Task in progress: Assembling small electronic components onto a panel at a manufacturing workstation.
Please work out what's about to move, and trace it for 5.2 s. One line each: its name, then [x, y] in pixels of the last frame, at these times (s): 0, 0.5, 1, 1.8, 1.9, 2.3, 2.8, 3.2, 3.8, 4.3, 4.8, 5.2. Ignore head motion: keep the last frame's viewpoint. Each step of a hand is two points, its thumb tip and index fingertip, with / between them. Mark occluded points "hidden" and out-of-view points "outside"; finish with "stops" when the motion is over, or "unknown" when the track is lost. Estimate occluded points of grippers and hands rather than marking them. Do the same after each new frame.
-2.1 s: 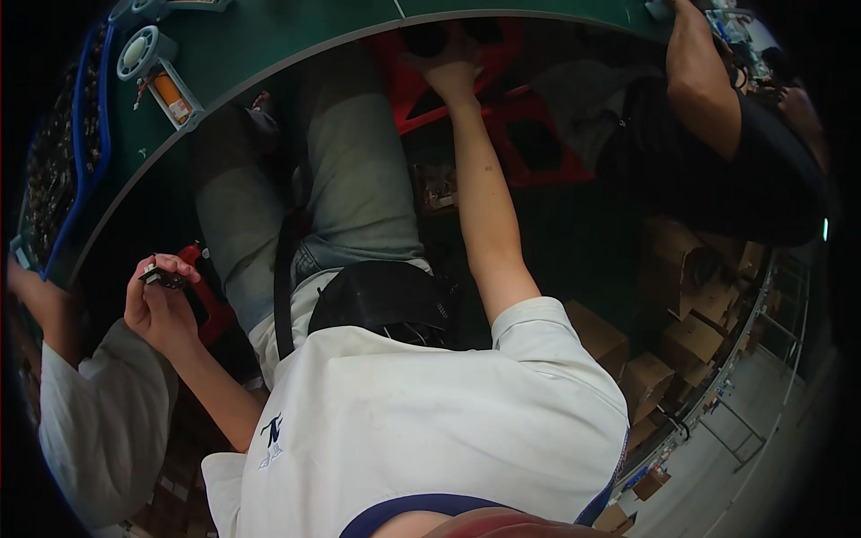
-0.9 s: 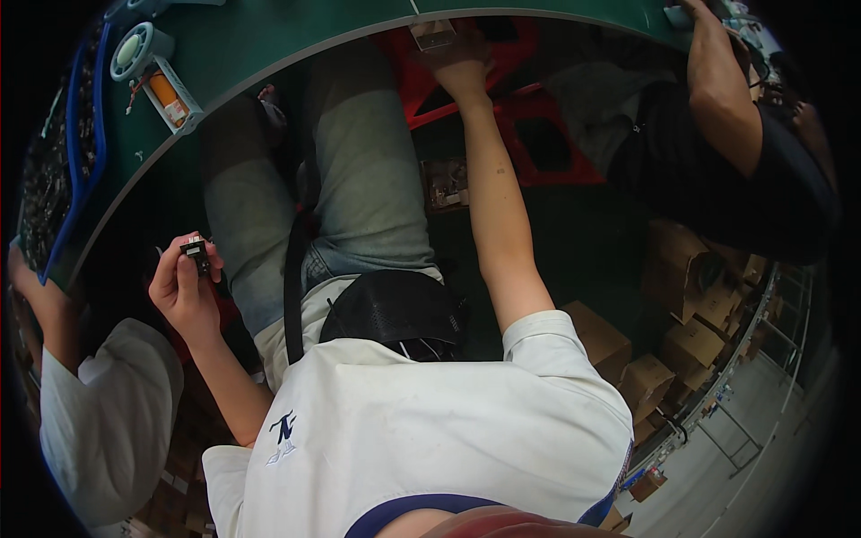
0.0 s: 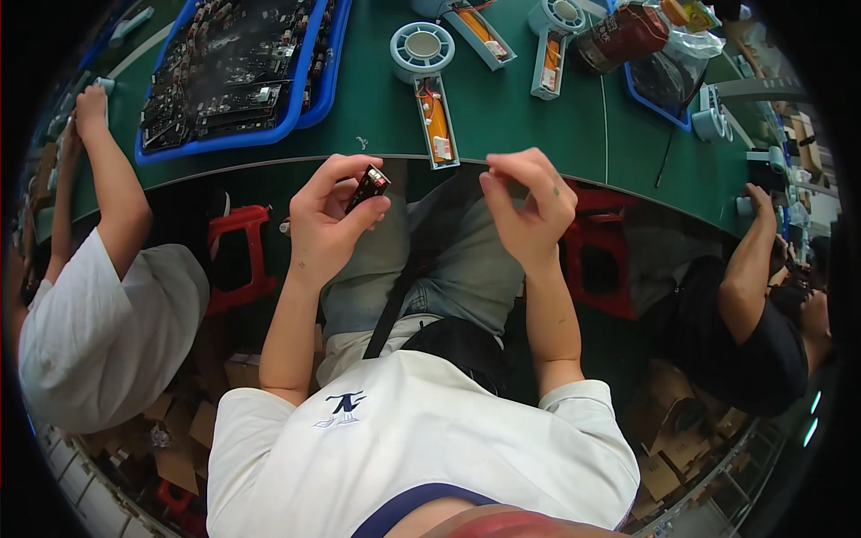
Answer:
black circuit board: [367, 188] [392, 117] [392, 106] [398, 102] [401, 101] hidden hidden hidden hidden hidden hidden [390, 124]
light blue handheld fan housing: [430, 91] [430, 91] [430, 91] [430, 91] [430, 91] [436, 79] [441, 75] [434, 85] [434, 75] [430, 87] stops
left hand: [388, 205]/[380, 165] [416, 117]/[400, 86] [402, 108]/[401, 80] [400, 107]/[411, 73] [402, 109]/[414, 74] [412, 111]/[425, 76] [408, 110]/[425, 79] [404, 106]/[417, 77] [404, 112]/[421, 82] [398, 114]/[416, 80] [402, 115]/[421, 80] [395, 118]/[397, 91]
right hand: [476, 174]/[486, 156] [452, 113]/[451, 94] [426, 122]/[418, 104] [436, 100]/[431, 85] [431, 97]/[428, 88] [434, 99]/[435, 92] [433, 95]/[434, 86] [428, 91]/[435, 95] [428, 98]/[429, 93] [428, 100]/[431, 95] [425, 97]/[425, 89] [451, 108]/[458, 94]

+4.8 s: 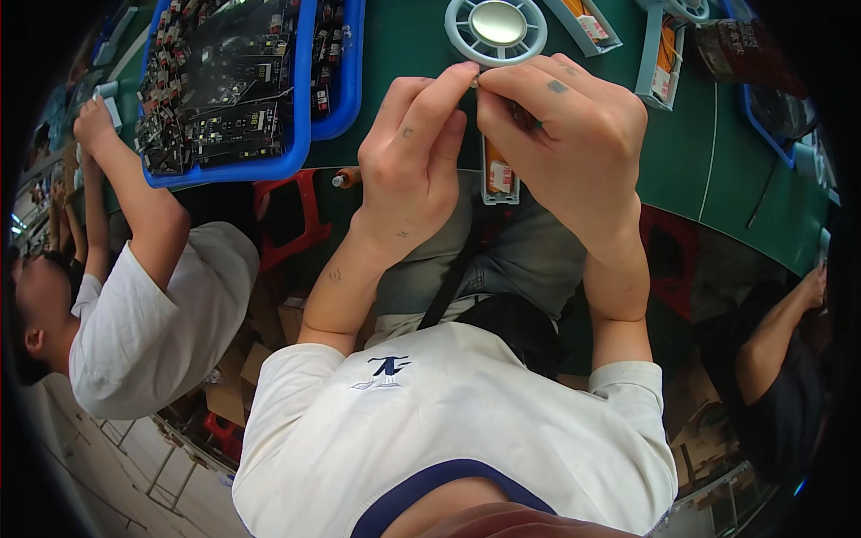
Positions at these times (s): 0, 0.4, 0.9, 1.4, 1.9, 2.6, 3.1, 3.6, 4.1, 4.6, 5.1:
black circuit board: hidden [438, 127] [491, 116] [397, 123] [466, 104] [479, 116] [494, 117] [541, 81] [513, 102] [526, 116] [530, 132]
light blue handheld fan housing: [496, 67] [496, 67] [496, 67] [496, 67] [496, 67] [480, 70] [489, 78] [493, 95] stops
left hand: [455, 109]/[478, 68] [444, 120]/[446, 79] [492, 98]/[486, 63] [422, 75]/[427, 64] [466, 84]/[487, 57] [479, 74]/[494, 59] [478, 70]/[481, 59] [487, 81]/[483, 74] [479, 83]/[477, 76] [491, 110]/[487, 95] [494, 115]/[487, 97]
right hand: [485, 89]/[485, 80] [521, 106]/[531, 91] [505, 64]/[505, 47] [457, 64]/[447, 39] [495, 78]/[489, 45] [525, 89]/[513, 54] [513, 103]/[535, 61] [522, 97]/[529, 56] [491, 129]/[505, 77] [498, 140]/[518, 89] [501, 142]/[523, 100]

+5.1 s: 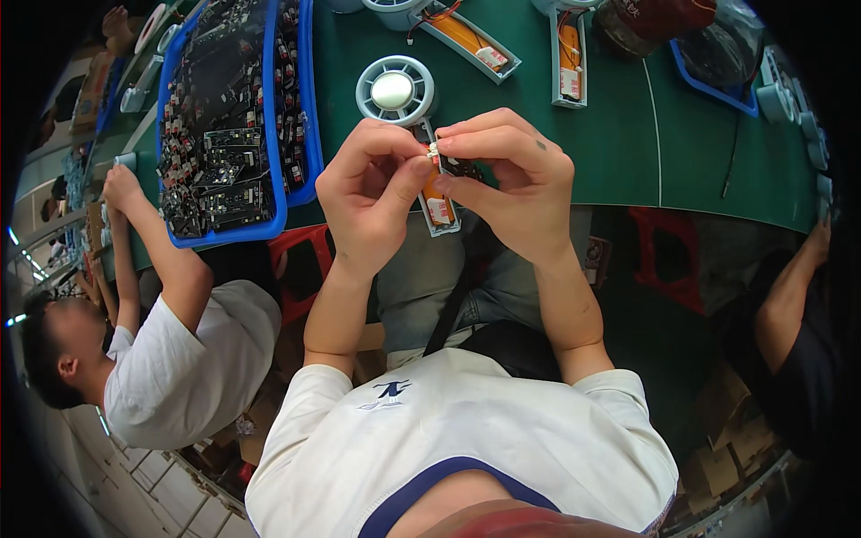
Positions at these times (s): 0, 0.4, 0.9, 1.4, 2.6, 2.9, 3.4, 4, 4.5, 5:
black circuit board: [457, 167] [456, 175] [452, 174] [487, 105] [501, 151] [486, 150] [482, 154] [476, 168] [472, 157] [469, 141]
left hand: [428, 160]/[418, 147] [433, 173]/[420, 148] [442, 178]/[429, 123] [434, 157]/[440, 136] [465, 137]/[460, 125] [467, 148]/[462, 133] [457, 160]/[452, 142] [454, 169]/[450, 140] [425, 161]/[419, 138] [419, 126]/[419, 115]
right hand: [439, 180]/[440, 142] [441, 196]/[440, 152] [453, 205]/[439, 157] [470, 118]/[473, 82] [482, 154]/[480, 128] [486, 159]/[479, 135] [491, 159]/[473, 141] [484, 165]/[465, 148] [462, 143]/[452, 130] [457, 130]/[454, 117]

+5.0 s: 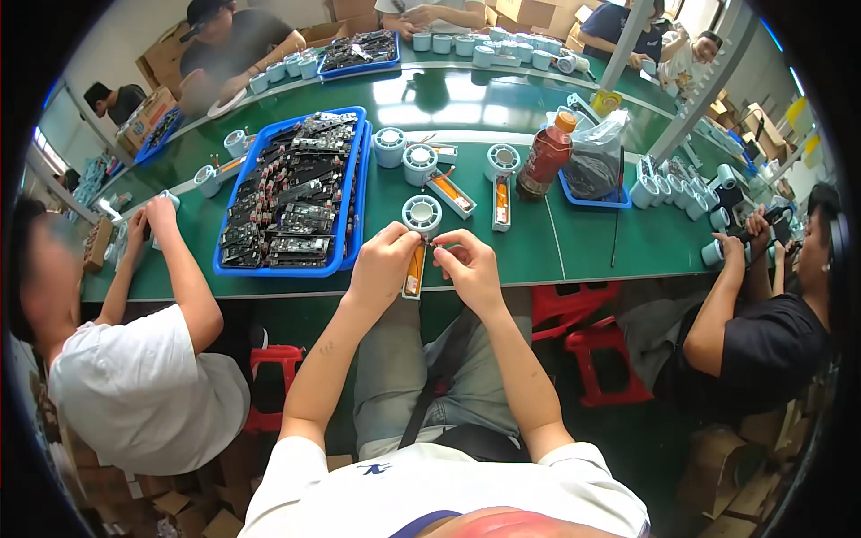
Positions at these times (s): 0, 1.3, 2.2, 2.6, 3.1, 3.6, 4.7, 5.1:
black circuit board: [443, 258] [452, 256] [426, 252] [428, 248] [426, 247] hidden hidden hidden
light blue handheld fan housing: [417, 242] [424, 240] [417, 237] [418, 238] [413, 242] [424, 81] [465, 97] [465, 97]
bottle of tea with orange cap: [546, 157] [546, 157] [546, 157] [546, 157] [546, 157] [546, 157] [571, 199] [585, 338]
left hand: [415, 245]/[417, 237] [416, 256]/[424, 238] [411, 266]/[411, 232] [411, 273]/[412, 240] [416, 277]/[411, 244] [420, 269]/[420, 257] [411, 272]/[411, 263] [409, 271]/[409, 262]
right hand: [436, 250]/[435, 243] [443, 256]/[440, 240] [428, 246]/[430, 235] [427, 246]/[434, 240] [423, 251]/[436, 245] [415, 81]/[429, 89] [546, 208]/[595, 179] [563, 345]/[606, 325]

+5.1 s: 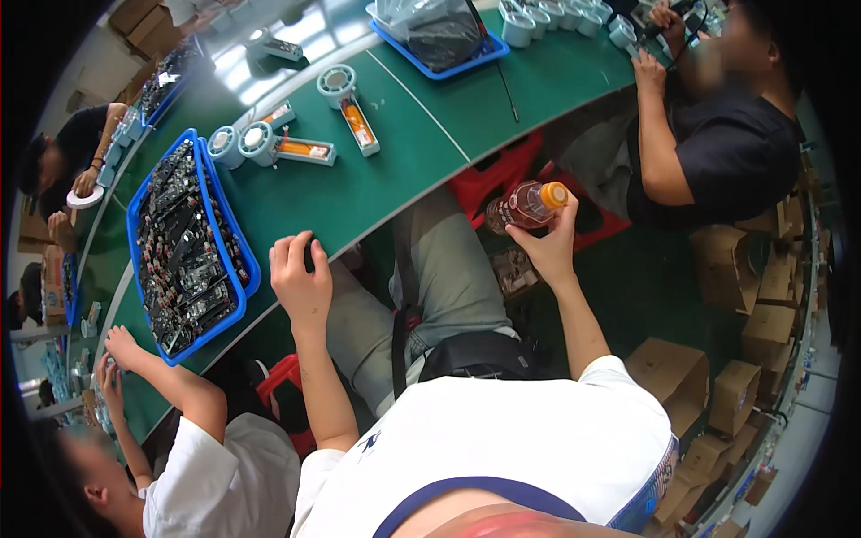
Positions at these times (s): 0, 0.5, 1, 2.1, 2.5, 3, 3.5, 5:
bottle of tea with orange cap: [526, 207] [536, 202] [485, 49] stops
black circuit board: hidden hidden hidden hidden hidden [185, 224] [345, 256] [304, 202]
left hand: [313, 245]/[308, 237] [309, 242]/[305, 236] [313, 241]/[308, 234] [331, 238]/[320, 232] [334, 239]/[322, 232] [308, 270]/[297, 258] [353, 271]/[345, 242] [314, 193]/[305, 175]
right hand: [508, 222]/[543, 181] [515, 216]/[552, 177] [467, 67]/[507, 29] [261, 211]/[255, 192] [202, 197]/[192, 192] [224, 204]/[202, 205] [362, 197]/[343, 188] [318, 182]/[321, 176]

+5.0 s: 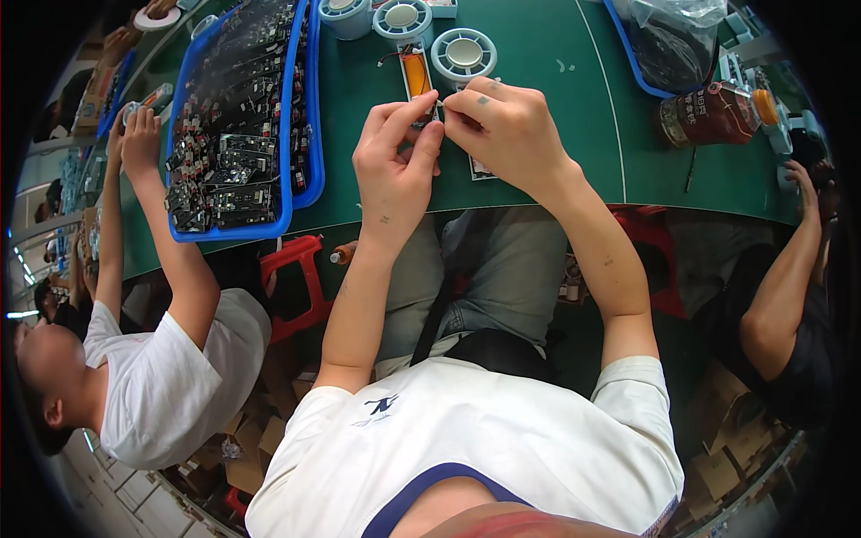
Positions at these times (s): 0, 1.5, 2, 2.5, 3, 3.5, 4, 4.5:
black circuit board: [420, 128] [430, 137] [425, 147] [452, 147] [537, 157] [538, 158] [537, 157] [531, 155]
left hand: [437, 124]/[437, 96] [435, 131]/[447, 102] [437, 131]/[449, 102] [447, 143]/[450, 110] [447, 145]/[476, 134] [463, 161]/[476, 148] [463, 150]/[468, 141] [471, 116]/[478, 106]
right hand: [449, 114]/[456, 109] [457, 115]/[466, 112] [455, 115]/[462, 111] [478, 138]/[482, 109] [519, 128]/[517, 100] [516, 135]/[510, 105] stops

